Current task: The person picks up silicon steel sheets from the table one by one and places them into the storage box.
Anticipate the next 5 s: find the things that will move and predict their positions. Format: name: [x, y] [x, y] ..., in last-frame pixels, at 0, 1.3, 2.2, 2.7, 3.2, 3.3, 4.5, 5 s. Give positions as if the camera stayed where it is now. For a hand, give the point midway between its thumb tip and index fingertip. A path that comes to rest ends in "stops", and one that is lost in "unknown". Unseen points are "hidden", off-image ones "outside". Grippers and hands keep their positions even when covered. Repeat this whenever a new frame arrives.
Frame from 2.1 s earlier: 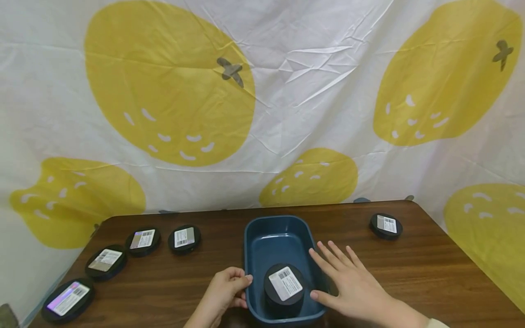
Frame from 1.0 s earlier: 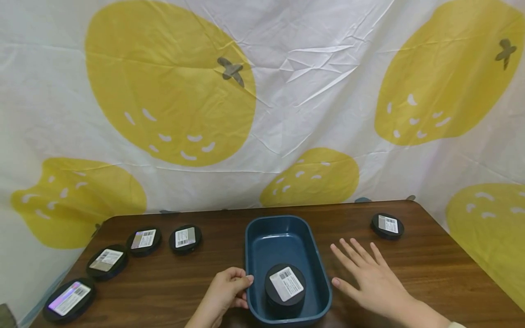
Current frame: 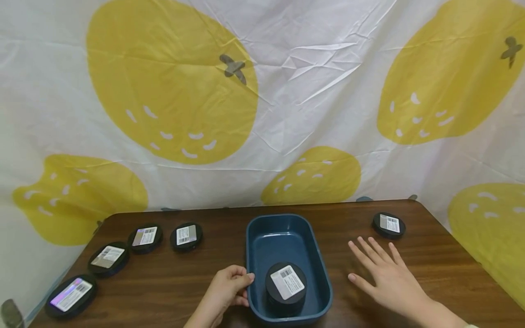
right hand: [338, 252] [365, 246] [380, 238] [384, 233] [384, 228] [384, 228] [381, 220] [379, 218]

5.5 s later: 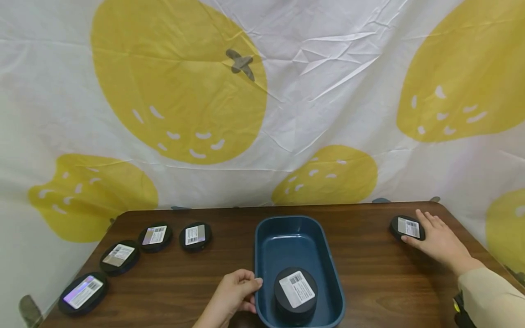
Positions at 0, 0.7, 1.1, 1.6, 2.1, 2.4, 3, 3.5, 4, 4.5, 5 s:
round black silicon steel sheet with label: [407, 229] [407, 228] [407, 228] [406, 229] [405, 228] [405, 228] [401, 229] [400, 231] [397, 231] [389, 233] [389, 234]
right hand: [395, 218] [395, 221] [396, 222] [394, 225] [391, 225] [391, 224] [387, 224] [385, 225] [382, 226] [376, 226] [374, 227]

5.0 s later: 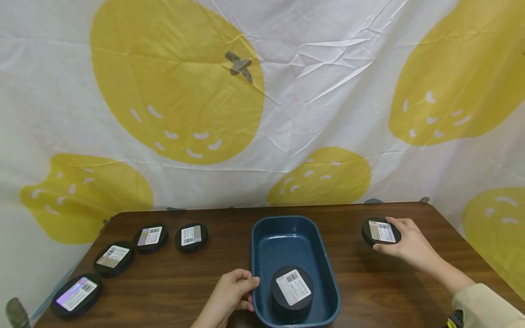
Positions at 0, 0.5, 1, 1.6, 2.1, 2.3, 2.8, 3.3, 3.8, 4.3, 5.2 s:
round black silicon steel sheet with label: [381, 232] [374, 235] [367, 239] [351, 246] [331, 256] [321, 261] [303, 272] [295, 278] stops
right hand: [367, 226] [360, 228] [353, 232] [338, 239] [319, 250] [310, 255] [294, 264] [286, 271] [285, 273] [286, 273] [308, 271]

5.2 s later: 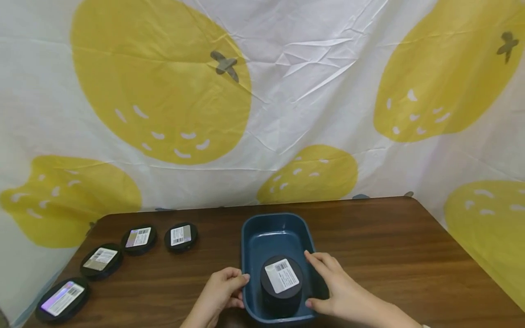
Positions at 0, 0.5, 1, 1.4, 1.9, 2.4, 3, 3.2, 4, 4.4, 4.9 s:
left hand: [247, 270] [246, 270] [246, 270] [245, 270] [244, 270] [240, 270] [233, 265] [226, 263] [199, 268] [180, 266] [151, 265]
right hand: [297, 267] [310, 268] [308, 266] [311, 267] stops

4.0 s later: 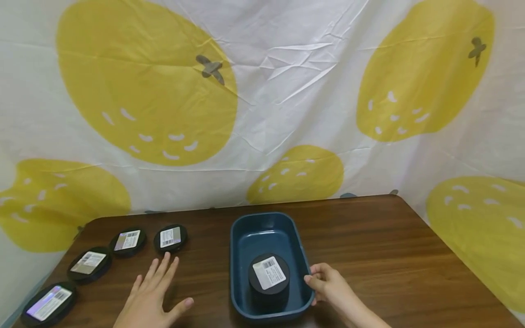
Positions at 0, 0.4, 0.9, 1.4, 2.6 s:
left hand: [188, 269] [169, 267] [140, 267] [118, 269] [65, 281]

